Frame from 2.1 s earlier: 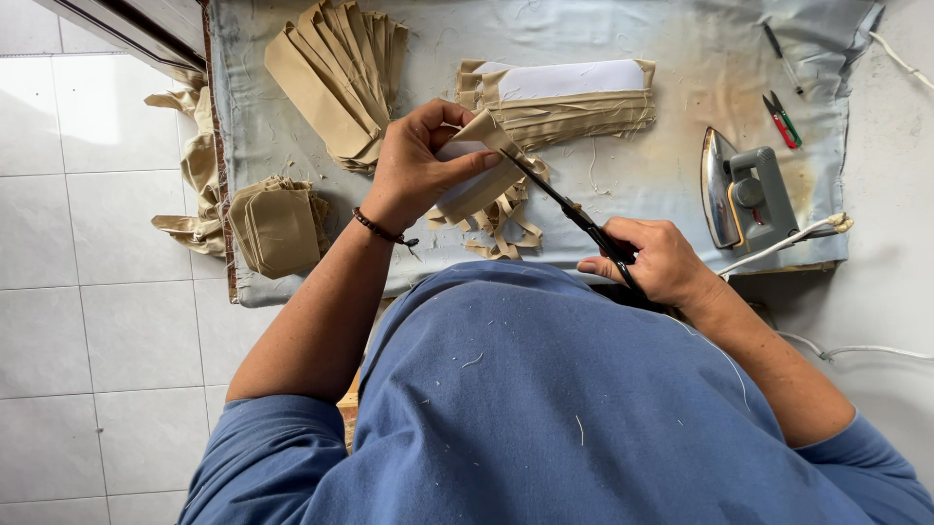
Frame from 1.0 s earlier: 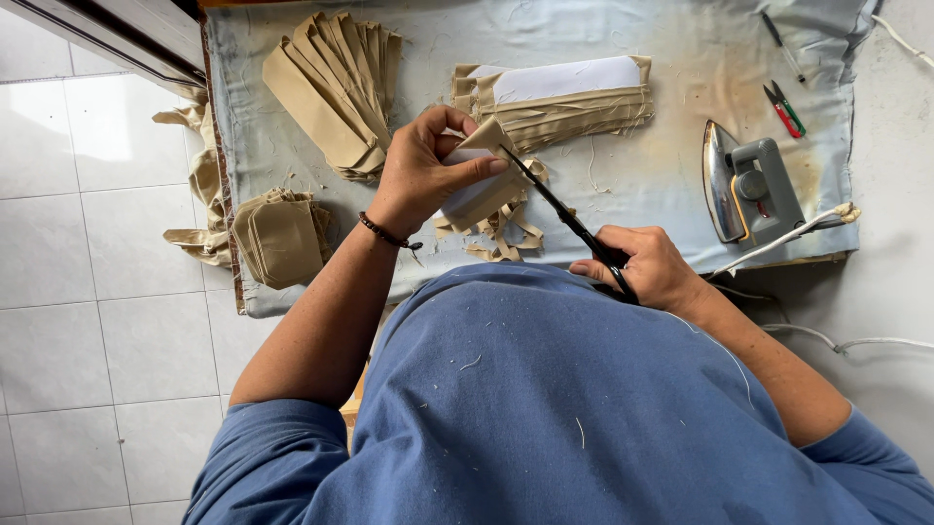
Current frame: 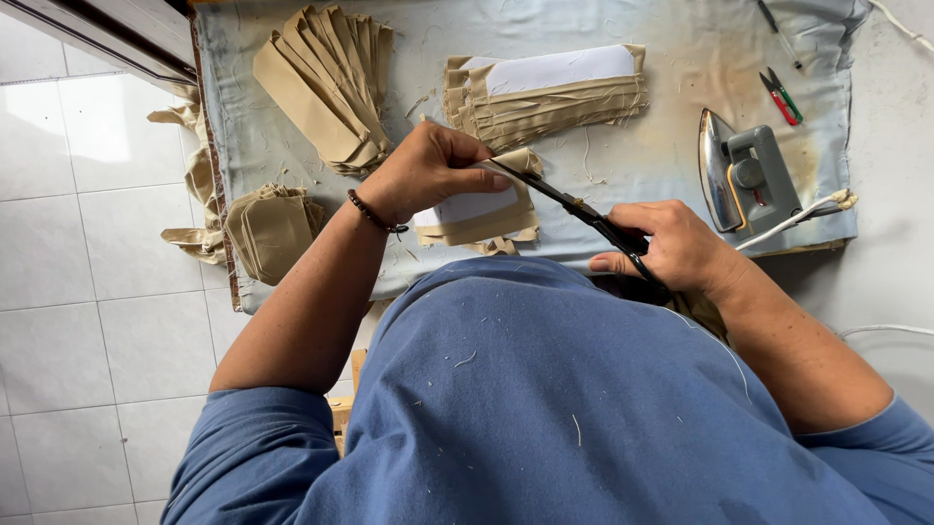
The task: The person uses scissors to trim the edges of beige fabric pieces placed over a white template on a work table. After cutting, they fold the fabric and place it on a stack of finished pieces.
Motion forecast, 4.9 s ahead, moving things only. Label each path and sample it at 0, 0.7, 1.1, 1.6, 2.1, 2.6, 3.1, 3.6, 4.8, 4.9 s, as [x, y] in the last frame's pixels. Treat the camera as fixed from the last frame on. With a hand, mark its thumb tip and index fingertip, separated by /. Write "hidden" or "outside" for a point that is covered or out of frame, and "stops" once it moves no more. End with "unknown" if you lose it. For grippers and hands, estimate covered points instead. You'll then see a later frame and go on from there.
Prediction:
large black scissors: [584, 213] [588, 212] [594, 121] [705, 147] [566, 204] [561, 197] [560, 201] [563, 209] [578, 207] [579, 209]
beige fabric piece with white lining: [476, 204] [482, 211] [509, 217] [526, 172] [465, 141] [472, 155] [474, 160] [478, 174] [472, 190] [474, 190]
left hand: [505, 184]/[498, 178] [509, 196]/[503, 186] [538, 196]/[532, 187] [453, 160]/[440, 140] [478, 129]/[457, 131] [500, 130]/[479, 132] [502, 134]/[480, 138] [495, 148]/[481, 153] [500, 165]/[491, 166] [492, 160]/[486, 164]
right hand: [592, 262]/[623, 243] [599, 256]/[640, 246] [543, 208]/[566, 191] [620, 187]/[646, 192] [558, 254]/[581, 239] [555, 240]/[582, 236] [559, 242]/[586, 249] [563, 249]/[588, 250] [587, 250]/[620, 246] [585, 250]/[618, 245]

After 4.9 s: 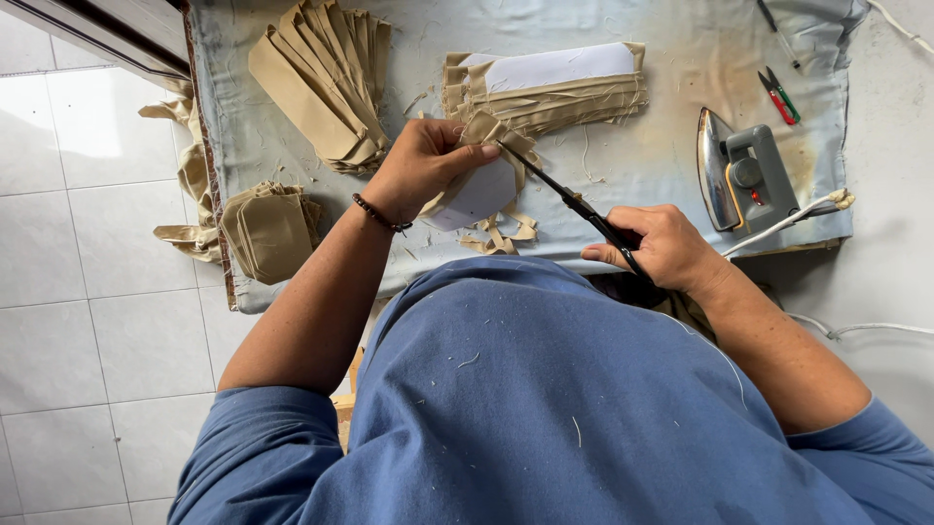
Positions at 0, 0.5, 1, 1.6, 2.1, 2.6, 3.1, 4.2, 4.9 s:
large black scissors: [581, 206] [573, 206] [568, 208] [567, 211] [627, 175] [599, 222] stops
beige fabric piece with white lining: [476, 187] [478, 191] [484, 195] [482, 200] [489, 162] [487, 141] [477, 142] [529, 134] [524, 138]
left hand: [494, 156]/[488, 160] [492, 151]/[488, 159] [497, 157]/[493, 165] [499, 164]/[493, 175] [454, 114]/[463, 115] [395, 105]/[407, 101] [371, 131]/[361, 125] [505, 135]/[503, 131] [498, 138]/[497, 136]
right hand: [586, 247]/[620, 242] [579, 245]/[614, 244] [572, 252]/[608, 247] [570, 254]/[603, 251] [600, 205]/[623, 219] [544, 173]/[546, 146] [562, 136]/[572, 129] [593, 92]/[596, 91] [542, 112]/[550, 114]

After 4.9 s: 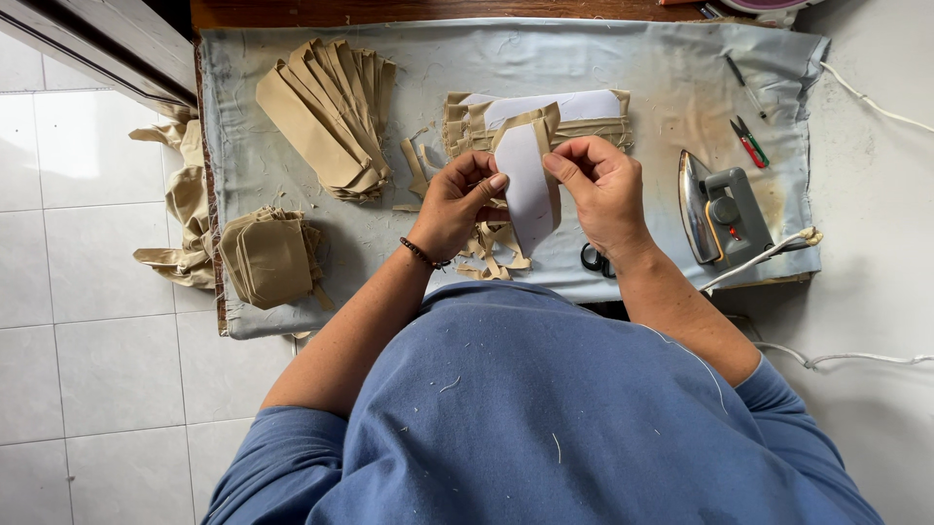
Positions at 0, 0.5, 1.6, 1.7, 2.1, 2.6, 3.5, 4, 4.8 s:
beige fabric piece with white lining: [528, 175] [516, 198] [532, 187] [534, 175] [551, 123] [556, 156] [539, 191] stops
left hand: [503, 175]/[502, 172] [500, 163]/[519, 150] [524, 198]/[516, 139] [525, 199]/[513, 139] [507, 163]/[500, 142] [542, 176]/[545, 147] [515, 167]/[521, 133] [521, 172]/[525, 145] [536, 188]/[541, 129]
right hand: [547, 152]/[553, 155] [534, 168]/[531, 165] [545, 165]/[550, 165] [551, 167]/[555, 168] [535, 187]/[542, 191] [558, 155]/[571, 157] [569, 156]/[574, 146] [561, 172]/[577, 156] [568, 169]/[590, 154]

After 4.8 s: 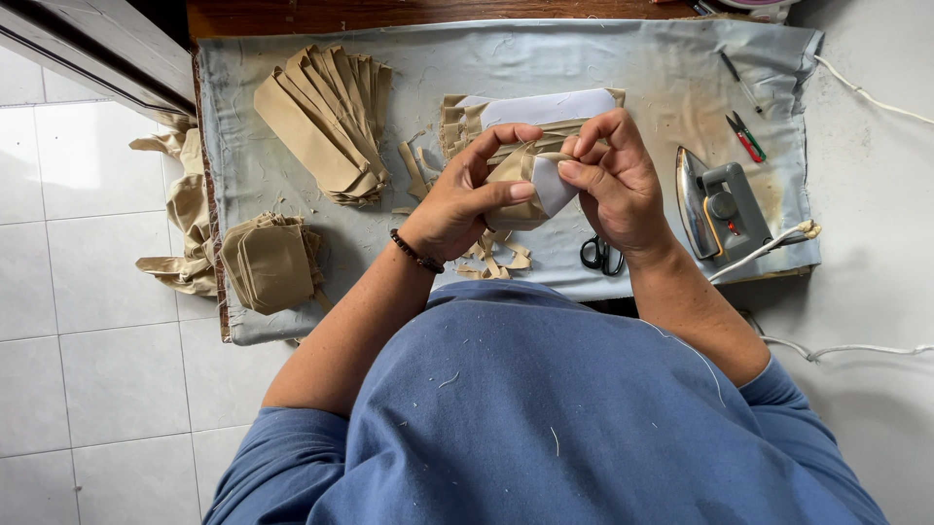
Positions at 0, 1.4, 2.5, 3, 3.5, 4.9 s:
beige fabric piece with white lining: [531, 187] [564, 147] [530, 194] [522, 153] [508, 178] [568, 138]
left hand: [533, 187]/[536, 128] [532, 147]/[528, 132] [540, 151]/[544, 130] [468, 149]/[484, 127] [511, 144]/[499, 149] [496, 165]/[494, 160]
right hand: [564, 166]/[586, 152] [554, 174]/[576, 149] [586, 173]/[602, 147] [571, 173]/[585, 168] [528, 164]/[534, 146] [509, 211]/[519, 213]

